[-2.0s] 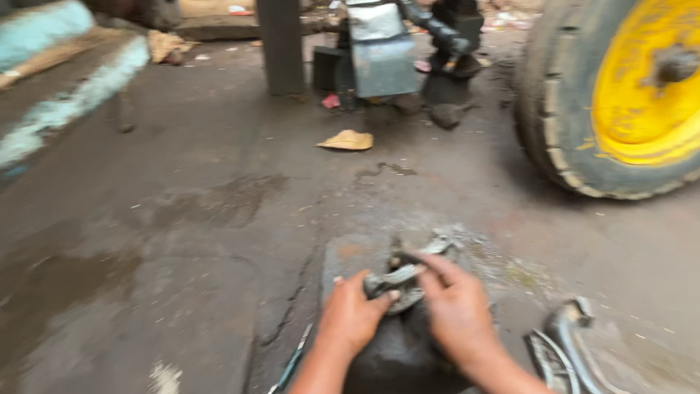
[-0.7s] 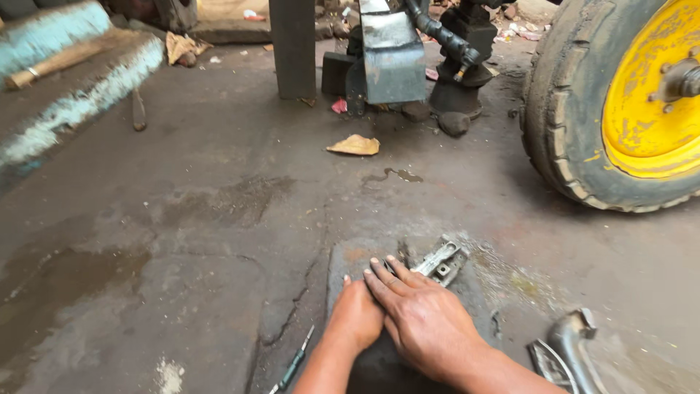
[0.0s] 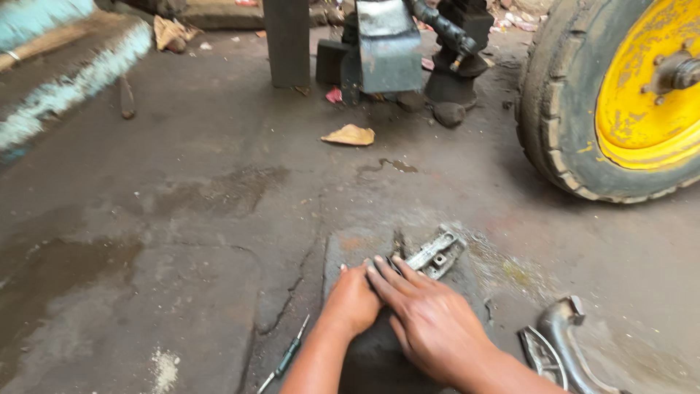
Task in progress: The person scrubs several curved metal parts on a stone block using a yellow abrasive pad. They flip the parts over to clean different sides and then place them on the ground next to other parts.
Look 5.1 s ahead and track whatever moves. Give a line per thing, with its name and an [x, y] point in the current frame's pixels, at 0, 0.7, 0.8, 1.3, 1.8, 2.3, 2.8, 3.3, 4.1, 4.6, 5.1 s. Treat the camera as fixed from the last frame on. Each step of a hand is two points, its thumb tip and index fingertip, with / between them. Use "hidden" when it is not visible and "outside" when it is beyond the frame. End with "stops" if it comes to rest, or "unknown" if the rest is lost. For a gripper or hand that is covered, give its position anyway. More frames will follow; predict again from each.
curved metal brake shoe: [418, 264] [416, 255] [425, 250] [420, 257] [409, 261] stops
dark gray sandpaper piece: hidden [374, 276] [381, 275] hidden hidden hidden [399, 268] [392, 272] hidden hidden [394, 276]
left hand: [385, 282]/[385, 270] [383, 277]/[380, 267] [389, 280]/[385, 267] [386, 284]/[387, 265] [393, 282]/[382, 269] [394, 283]/[370, 256] [398, 291]/[376, 262] [396, 289]/[393, 265] stops
right hand: [396, 320]/[377, 269] [400, 312]/[378, 263] [403, 300]/[381, 262] [399, 310]/[386, 256] [415, 306]/[401, 254] [415, 300]/[398, 249] [410, 275]/[403, 260] [403, 282]/[394, 266] [411, 275]/[404, 259] [416, 286]/[408, 265] [397, 284]/[392, 274]

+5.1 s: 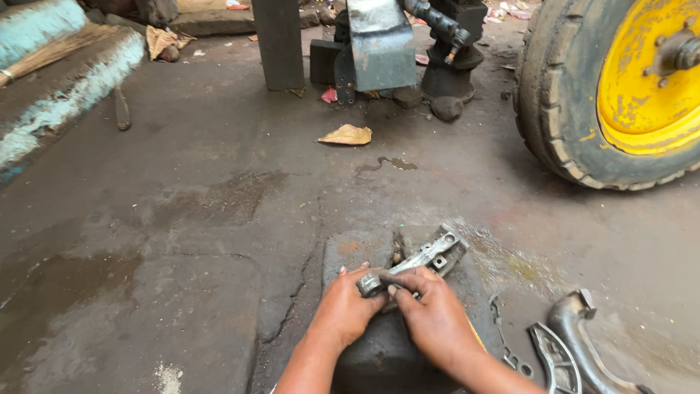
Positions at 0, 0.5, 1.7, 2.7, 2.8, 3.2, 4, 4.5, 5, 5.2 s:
curved metal brake shoe: [410, 266] [401, 271] [406, 272] [419, 260] [418, 253] [407, 267] [410, 265] [412, 265] [409, 266] [407, 268]
left hand: [390, 298]/[390, 273] [392, 297]/[384, 271] [393, 297]/[383, 270] [391, 295]/[381, 265] [389, 294]/[390, 272] [394, 296]/[389, 277] [396, 294]/[373, 265] [392, 293]/[388, 270] stops
right hand: [394, 291]/[388, 281] [409, 290]/[396, 269] [419, 289]/[412, 269] [391, 285]/[383, 270] [397, 297]/[387, 277] [408, 289]/[405, 269] [408, 287]/[401, 270] [397, 284]/[392, 272] [407, 288]/[400, 273] [412, 289]/[406, 269]

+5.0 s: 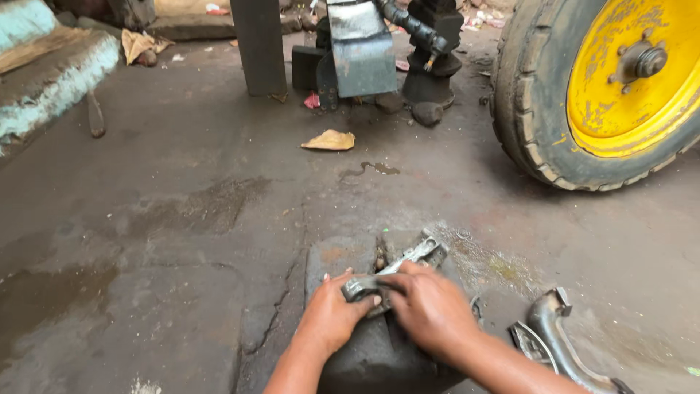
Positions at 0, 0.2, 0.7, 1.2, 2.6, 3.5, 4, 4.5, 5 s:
curved metal brake shoe: [393, 273] [390, 275] [381, 285] hidden [371, 297] [376, 294] [376, 290] [384, 290] [382, 290]
dark gray sandpaper piece: [371, 293] [369, 297] [365, 306] hidden [421, 275] [400, 269] hidden hidden hidden
left hand: [377, 303]/[371, 281] [379, 302]/[373, 281] [361, 314]/[355, 291] [280, 356]/[275, 336] [359, 314]/[352, 291] [372, 319]/[367, 292] [373, 313]/[369, 294] [376, 314]/[371, 287] [374, 313]/[369, 288]
right hand: [391, 296]/[384, 280] [395, 297]/[389, 276] [371, 314]/[367, 303] [330, 350]/[327, 336] [426, 276]/[420, 271] [404, 296]/[393, 278] [403, 291]/[392, 271] [418, 281]/[409, 265] [419, 280]/[405, 262]

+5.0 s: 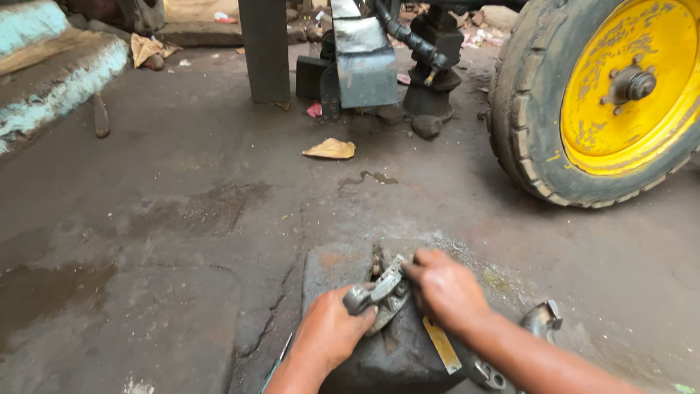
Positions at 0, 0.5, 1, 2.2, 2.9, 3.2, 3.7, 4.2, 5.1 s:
curved metal brake shoe: [384, 292] [383, 298] [381, 295] [382, 294] [383, 296] [380, 294] [381, 295] [377, 288] [367, 252]
left hand: [375, 314]/[371, 290] [374, 317]/[373, 292] [372, 316]/[370, 291] [370, 315]/[366, 293] [371, 313]/[369, 291] [373, 314]/[371, 292] [373, 313]/[370, 290] [370, 311]/[365, 298] [356, 330]/[374, 267]
right hand: [419, 284]/[406, 266] [420, 287]/[404, 269] [421, 294]/[405, 271] [420, 290]/[407, 269] [420, 290]/[405, 272] [419, 289]/[407, 269] [411, 301]/[397, 276] [404, 296]/[389, 275] [462, 271]/[464, 259]

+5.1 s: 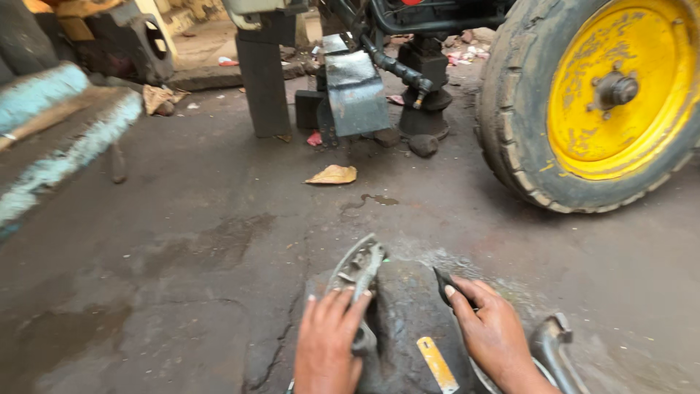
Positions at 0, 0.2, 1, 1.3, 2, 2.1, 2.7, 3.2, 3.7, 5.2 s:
curved metal brake shoe: [359, 277] [358, 296] [365, 319] [367, 313] [365, 311] [369, 315] stops
dark gray sandpaper piece: [444, 285] [432, 289] [407, 313] [413, 303] [396, 321] [395, 328] [387, 328] [413, 312] [400, 315] [398, 323]
left hand: [353, 355]/[365, 292] [356, 324]/[347, 296] [341, 298]/[343, 301] [344, 300]/[349, 310] [342, 297]/[349, 308] [341, 296]/[348, 305] [353, 304]/[359, 311] [341, 300]/[354, 310] [345, 298]/[353, 304] [349, 301]/[354, 304]
right hand: [451, 290]/[453, 278] [442, 298]/[443, 289] [410, 338]/[396, 309] [416, 331]/[401, 301] [404, 346]/[383, 314] [406, 357]/[382, 317] [398, 362]/[373, 324] [418, 339]/[397, 301] [410, 335]/[393, 297] [385, 328]/[384, 302]

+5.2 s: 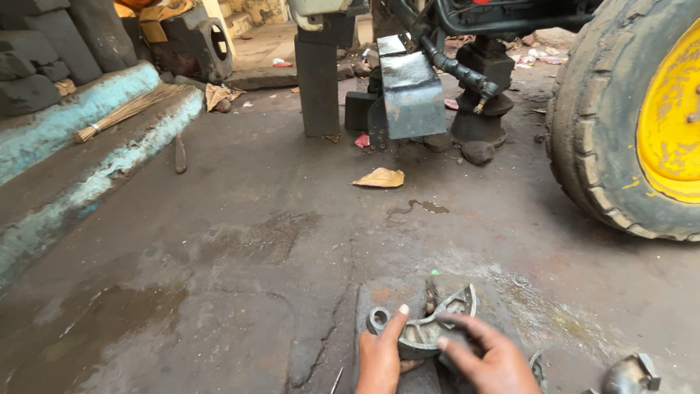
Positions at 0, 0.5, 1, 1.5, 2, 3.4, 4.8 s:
dark gray sandpaper piece: [455, 339] [480, 326] [477, 326] [470, 337] [465, 352] [445, 342] [421, 354]
right hand: [442, 343]/[440, 315] [460, 329]/[463, 307] [463, 319]/[461, 314] [460, 332]/[467, 317] [461, 332]/[457, 350] [433, 346]/[440, 345] [421, 355]/[428, 339]

